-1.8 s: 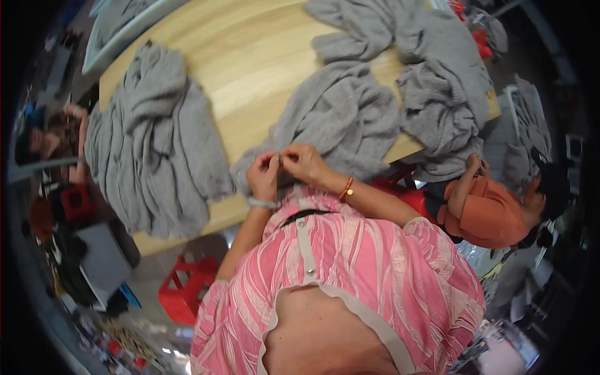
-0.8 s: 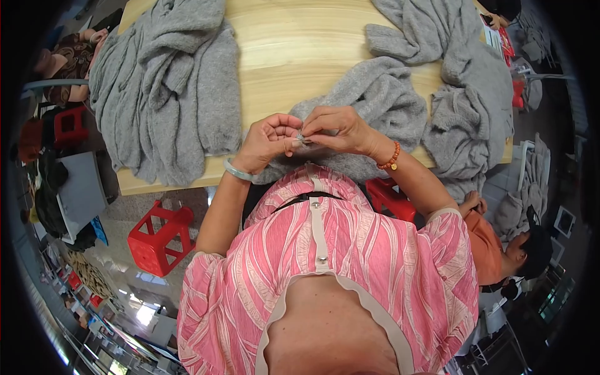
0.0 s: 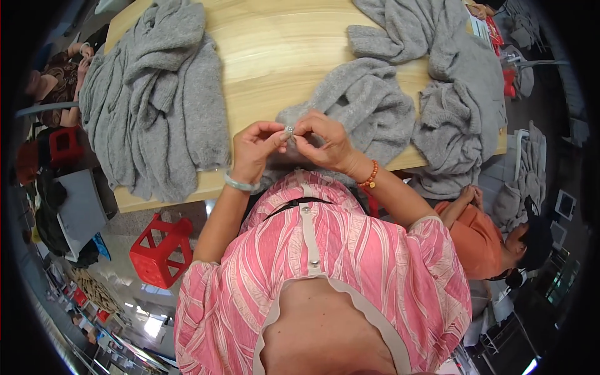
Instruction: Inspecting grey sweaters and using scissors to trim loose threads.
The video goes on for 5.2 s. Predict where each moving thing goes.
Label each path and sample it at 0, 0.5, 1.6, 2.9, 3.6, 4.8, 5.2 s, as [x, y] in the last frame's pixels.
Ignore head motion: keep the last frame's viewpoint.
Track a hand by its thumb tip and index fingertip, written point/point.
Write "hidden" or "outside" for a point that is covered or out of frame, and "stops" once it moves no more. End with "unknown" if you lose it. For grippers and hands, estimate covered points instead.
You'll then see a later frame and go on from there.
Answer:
grey knit sweater: [354, 111] [365, 113] [346, 111] [355, 111] [350, 116] [359, 115] [369, 119]
left hand: [282, 135]/[281, 125] [275, 136]/[273, 128] [284, 128]/[283, 123] [277, 128]/[278, 127] [278, 131]/[281, 132] [275, 139]/[271, 137] [276, 135]/[275, 134]
right hand: [299, 140]/[300, 135] [293, 133]/[292, 127] [295, 132]/[294, 127] [283, 130]/[280, 129] [293, 134]/[291, 135] [282, 139]/[285, 138] [288, 135]/[288, 135]

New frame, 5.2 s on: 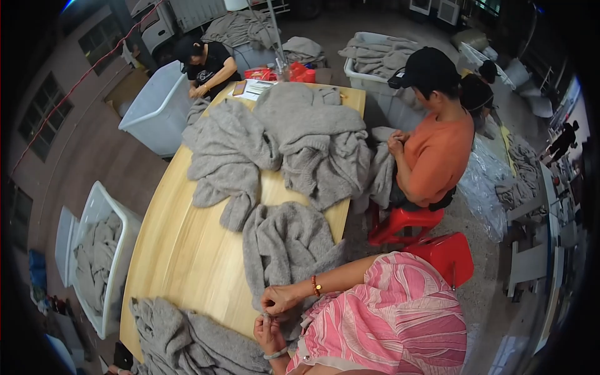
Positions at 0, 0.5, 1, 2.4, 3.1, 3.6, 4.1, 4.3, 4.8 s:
grey knit sweater: [286, 248] [289, 246] [296, 245] [276, 268] [277, 265] [274, 269] [279, 268] [283, 273] [286, 281]
left hand: [266, 318]/[266, 317] [260, 307]/[265, 302] [261, 292]/[268, 287] [276, 318]/[276, 318] [278, 316]/[278, 314] [285, 317]/[282, 318] [272, 321]/[270, 317] [275, 323]/[262, 325] [263, 339]/[253, 336]
right hand: [269, 311]/[271, 310] [268, 306]/[266, 302] [273, 291]/[275, 291] [278, 308]/[276, 308] [278, 308]/[281, 307] [279, 310]/[285, 310] [290, 306]/[282, 297] [299, 295]/[290, 289] [282, 247]/[278, 244]

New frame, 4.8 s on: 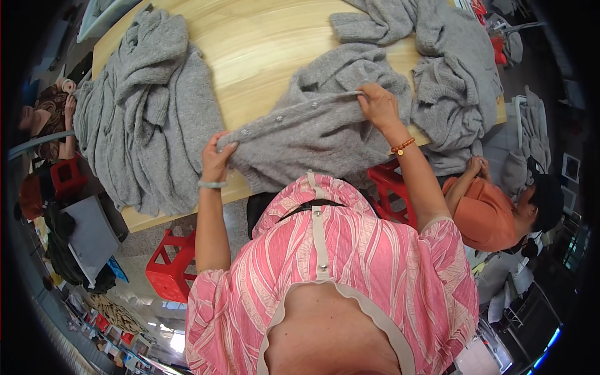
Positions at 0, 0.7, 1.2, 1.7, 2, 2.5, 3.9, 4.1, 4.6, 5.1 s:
grey knit sweater: [323, 122] [310, 123] [320, 117] [307, 85] [315, 105] [271, 79] hidden hidden hidden hidden
left hand: [235, 145]/[228, 131] [208, 148]/[195, 139] [263, 165]/[223, 145] [285, 117]/[283, 100] [298, 128]/[302, 117] [227, 33]/[237, 30] [294, 187]/[290, 173] [288, 200]/[281, 186] [259, 246]/[253, 235] [255, 267]/[251, 258]
right hand: [358, 96]/[359, 90] [316, 106]/[315, 92] [313, 115]/[310, 97] [314, 69]/[309, 61] [303, 155]/[312, 142] [342, 75]/[336, 75] [332, 137]/[325, 123] [331, 131]/[322, 112] [302, 152]/[286, 119] [279, 164]/[271, 139]

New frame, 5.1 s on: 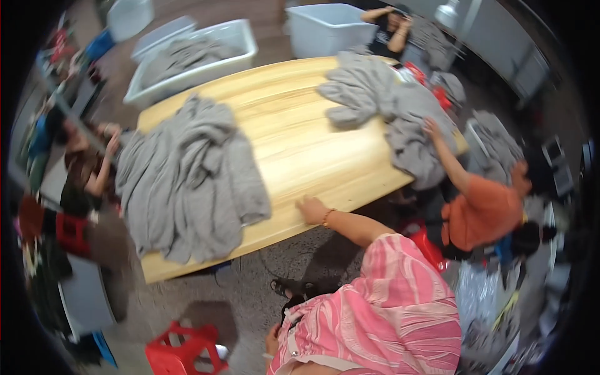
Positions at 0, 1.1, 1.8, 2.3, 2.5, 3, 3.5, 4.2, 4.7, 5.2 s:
red plastic stool: [183, 352] [183, 352] [184, 348] [186, 354] [179, 348] [184, 347] [191, 358] outside [226, 362] [229, 322]
left hand: [284, 329]/[279, 322] [226, 361]/[225, 360] [177, 354]/[175, 360] [176, 368]/[169, 367] [189, 350]/[182, 352] [182, 353]/[172, 354] [188, 365]/[170, 365] outside [233, 366]/[211, 366] [245, 254]/[225, 247]
right hand: [306, 222]/[299, 202] [292, 303]/[289, 296] [282, 351]/[286, 342] [284, 369]/[288, 363] [296, 364]/[300, 357] [288, 363]/[293, 356] [284, 363]/[289, 357] [342, 333]/[342, 327] [337, 307]/[336, 303] [317, 230]/[316, 228]

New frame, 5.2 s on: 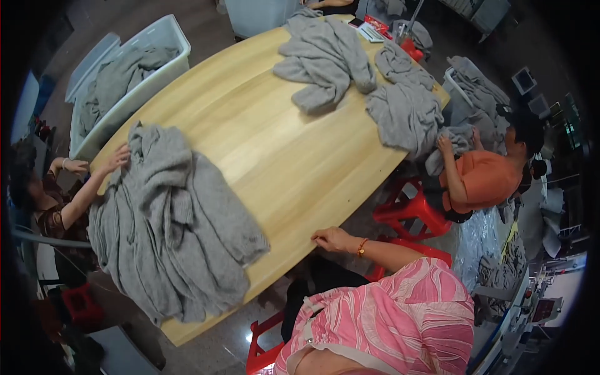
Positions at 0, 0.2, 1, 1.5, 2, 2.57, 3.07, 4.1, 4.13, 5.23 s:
grey knit sweater: [216, 230] [216, 230] [216, 230] [216, 230] [216, 230] [216, 230] [216, 230] [216, 230] [216, 230] [285, 185]
red plastic stool: [266, 345] [267, 337] [299, 308] hidden hidden hidden hidden hidden hidden hidden
left hand: [252, 277]/[229, 276] [252, 259]/[230, 257] [285, 229]/[269, 224] unknown
right hand: [318, 242]/[316, 239] [313, 226]/[309, 224] [321, 214]/[318, 217] [323, 219]/[320, 222] [322, 223]/[319, 225] [334, 221]/[332, 223] [328, 221]/[326, 223] [316, 200]/[314, 200] [316, 201]/[313, 201] [333, 160]/[325, 155]

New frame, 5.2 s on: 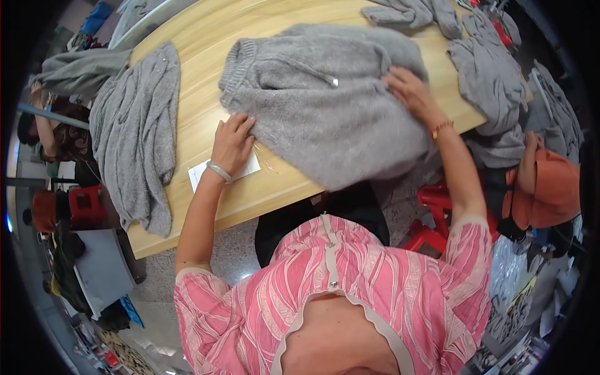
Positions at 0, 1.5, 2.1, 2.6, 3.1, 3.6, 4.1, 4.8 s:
grey knit sweater: [328, 103] [328, 125] [302, 78] [324, 122] [315, 116] [325, 100] [318, 104] [319, 103]
left hand: [248, 139]/[253, 121] [237, 119]/[219, 104] [206, 130]/[211, 110] [218, 126]/[212, 110] [193, 108]/[189, 100] [246, 149]/[247, 136] [244, 163]/[237, 153] [236, 162]/[239, 157]
right hand: [396, 88]/[388, 77] [391, 52]/[389, 39] [407, 57]/[394, 41] [390, 68]/[383, 59] [380, 34]/[372, 30] [432, 93]/[426, 88] [416, 75]/[416, 72] [250, 153]/[244, 150]

